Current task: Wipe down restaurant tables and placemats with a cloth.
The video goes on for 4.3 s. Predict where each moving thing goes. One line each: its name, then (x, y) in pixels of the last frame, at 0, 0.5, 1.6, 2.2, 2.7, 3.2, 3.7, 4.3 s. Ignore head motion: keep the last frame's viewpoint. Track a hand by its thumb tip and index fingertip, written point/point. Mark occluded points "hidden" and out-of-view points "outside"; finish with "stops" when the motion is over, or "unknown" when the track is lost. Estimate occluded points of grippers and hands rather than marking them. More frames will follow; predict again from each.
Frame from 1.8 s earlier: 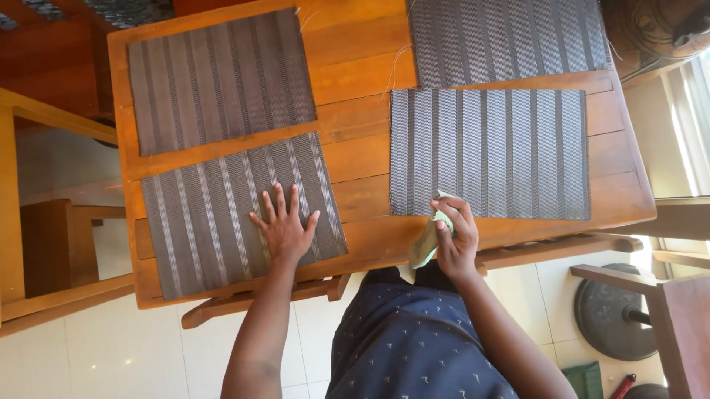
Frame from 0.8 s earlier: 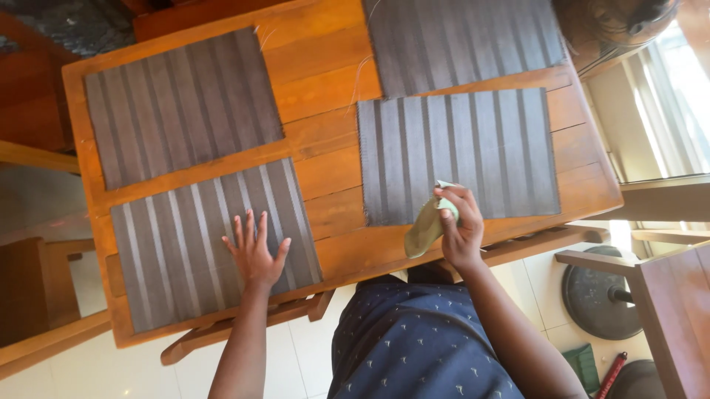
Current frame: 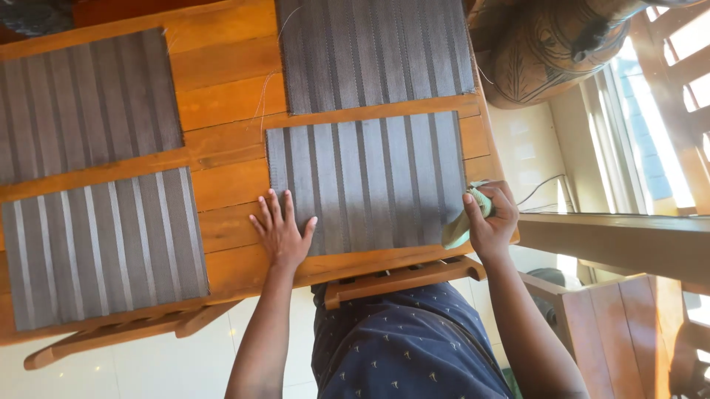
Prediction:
light green cloth: (465, 219) (503, 224) (485, 222) (456, 142) (457, 137) (467, 132) (505, 170) (502, 180)
gray striped placemat: (367, 184) (390, 182) (393, 182) (400, 163) (400, 163) (400, 163) (398, 179) (397, 188)
left hand: (313, 218)/(284, 193) (344, 230)/(315, 201) (340, 223)/(319, 199) (348, 111)/(323, 85) (350, 116)/(323, 92) (349, 131)/(323, 105) (350, 180)/(323, 154) (347, 182)/(322, 155)
right hand: (464, 195)/(474, 194) (458, 195)/(480, 168) (478, 198)/(484, 186) (445, 104)/(434, 69) (441, 108)/(426, 75) (480, 99)/(457, 73) (471, 171)/(476, 153) (466, 179)/(468, 160)

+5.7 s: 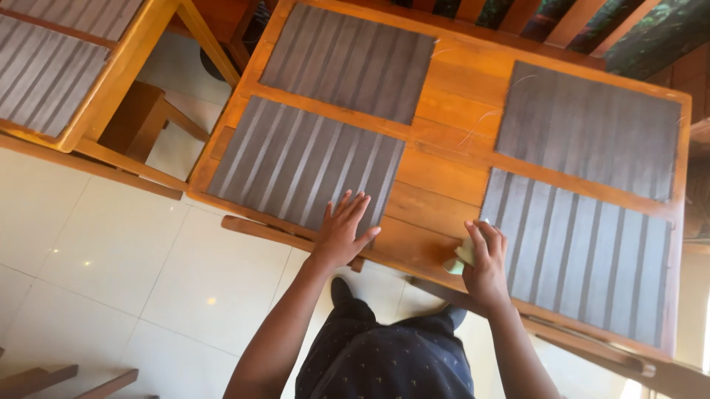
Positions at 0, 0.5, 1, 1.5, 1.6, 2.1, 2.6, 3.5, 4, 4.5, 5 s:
light green cloth: (461, 257) (414, 241) (396, 231) (321, 199) (308, 194) (290, 186) (219, 158) (85, 113) (58, 97) outside outside
left hand: (379, 230)/(365, 196) (359, 220)/(352, 185) (345, 205)/(338, 172) (266, 192)/(268, 161) (254, 191)/(259, 160) (226, 170)/(227, 141) (148, 129)/(144, 102) (52, 95)/(53, 69) (29, 80)/(27, 57) outside outside
right hand: (471, 256)/(468, 223) (427, 237)/(428, 202) (403, 223)/(404, 190) (335, 190)/(336, 162) (326, 186)/(326, 157) (303, 174)/(303, 153) (230, 147)/(230, 125) (89, 104)/(101, 86) (59, 88)/(70, 69) outside outside

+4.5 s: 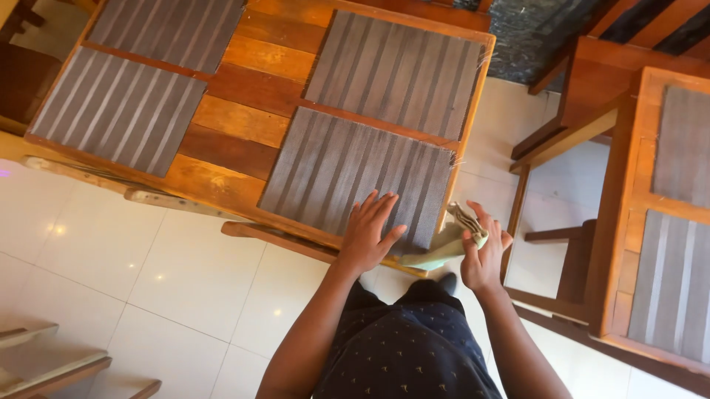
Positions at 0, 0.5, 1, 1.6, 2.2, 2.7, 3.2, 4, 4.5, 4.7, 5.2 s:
light green cloth: (453, 241) (391, 205) (342, 208) (288, 226) (281, 222) (285, 223) (281, 213) (292, 198) (293, 188) (299, 188) (302, 185)
left hand: (404, 228)/(393, 196) (353, 209)/(351, 188) (308, 215)/(312, 201) (254, 235)/(263, 213) (263, 256)/(264, 232) (256, 249)/(266, 230) (254, 194)/(248, 188) (263, 166)/(266, 161) (309, 199)/(318, 175) (311, 208)/(329, 184) (315, 204)/(332, 181)
right hand: (464, 229)/(470, 203) (412, 204)/(399, 188) (377, 224)/(379, 194) (308, 241)/(320, 218) (292, 237)/(302, 226) (297, 238)/(305, 224) (321, 208)/(334, 210) (335, 192)/(330, 203) (336, 203)/(352, 179) (348, 203)/(359, 181) (348, 211)/(361, 185)

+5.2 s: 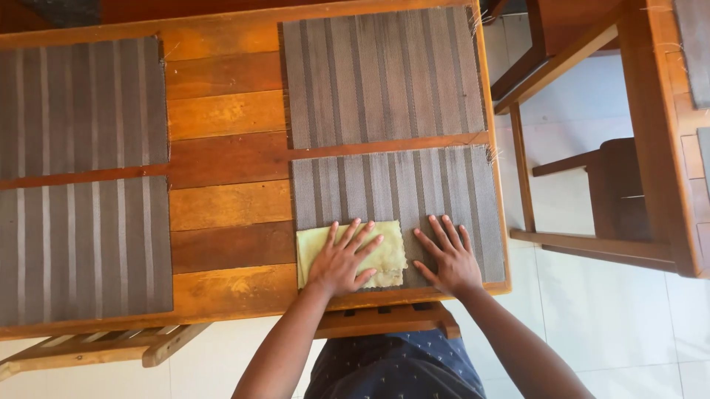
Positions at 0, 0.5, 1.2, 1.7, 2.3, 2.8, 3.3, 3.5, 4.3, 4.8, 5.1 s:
light green cloth: (351, 255) (350, 255) (351, 252) (347, 255) (302, 250) (231, 248) (229, 238) (244, 224) (320, 185) (316, 98) (318, 91)
gray striped placemat: (396, 217) (396, 217) (400, 213) (396, 216) (358, 203) (290, 213) (299, 209) (316, 192) (380, 158) (366, 71) (369, 67)
left hand: (376, 271)/(381, 237) (375, 268)/(379, 232) (348, 240)/(290, 224) (323, 241)/(282, 227) (270, 242)/(244, 227) (195, 241)/(179, 229) (186, 231)/(183, 225) (201, 215)/(200, 210) (279, 182)/(275, 172) (277, 94)/(275, 84) (274, 92)/(275, 74)
right hand: (415, 263)/(416, 229) (415, 264)/(415, 230) (467, 238)/(509, 220) (483, 240)/(498, 235) (435, 236)/(436, 221) (356, 244)/(359, 231) (373, 249)/(372, 233) (398, 238)/(400, 229) (470, 201)/(477, 190) (461, 101)/(461, 87) (465, 106)/(469, 91)

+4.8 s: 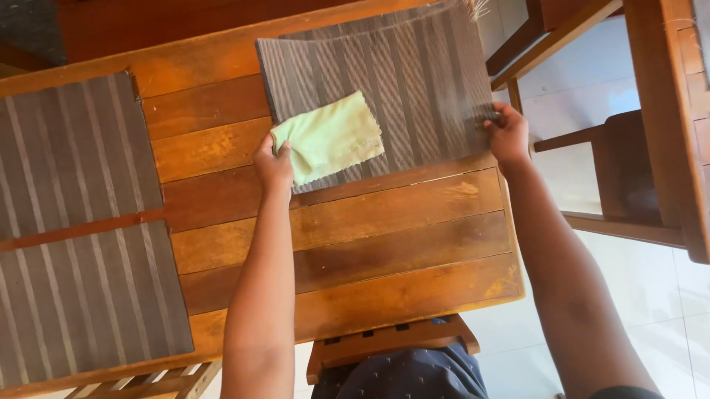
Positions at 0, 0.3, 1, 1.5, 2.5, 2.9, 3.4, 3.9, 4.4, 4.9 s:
light green cloth: (330, 139) (331, 130) (406, 291) (435, 278) (420, 265) (427, 264) (426, 266) (419, 258) (431, 253) (434, 232)
gray striped placemat: (379, 102) (382, 98) (379, 139) stops
left hand: (288, 142)/(284, 129) (283, 137)/(282, 118) (385, 274)/(391, 265) (391, 276)/(384, 269) (419, 296)/(411, 263) (423, 288)/(416, 256) (422, 289)/(414, 256) (440, 269)/(430, 243) (447, 258)/(443, 232) (439, 233)/(427, 203)
right hand: (483, 123)/(483, 108) (489, 129)/(492, 112) (460, 278)/(464, 225) (474, 272)/(483, 248) (468, 286)/(466, 262) (481, 285)/(481, 257) (480, 285)/(480, 258) (486, 278)/(483, 262) (482, 279)/(484, 256) (453, 236)/(461, 204)

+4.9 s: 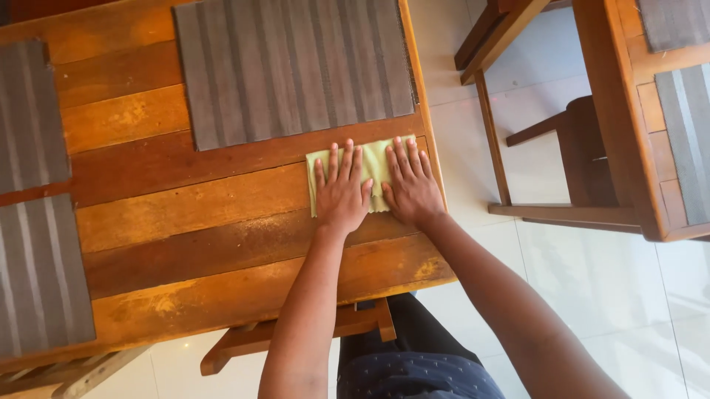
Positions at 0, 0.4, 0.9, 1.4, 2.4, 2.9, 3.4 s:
light green cloth: (364, 176) (365, 156) (368, 210) (374, 267) (372, 217) (362, 177) (359, 161)
left hand: (369, 178)/(355, 145) (373, 161)/(360, 128) (376, 219)/(363, 185) (377, 280)/(369, 240) (372, 224)/(364, 189) (364, 184)/(352, 150) (359, 164)/(347, 129)
right hand: (384, 180)/(391, 144) (391, 165)/(397, 128) (391, 218)/(401, 181) (394, 280)/(408, 244) (378, 221)/(401, 181) (369, 179)/(389, 139) (365, 161)/(385, 122)

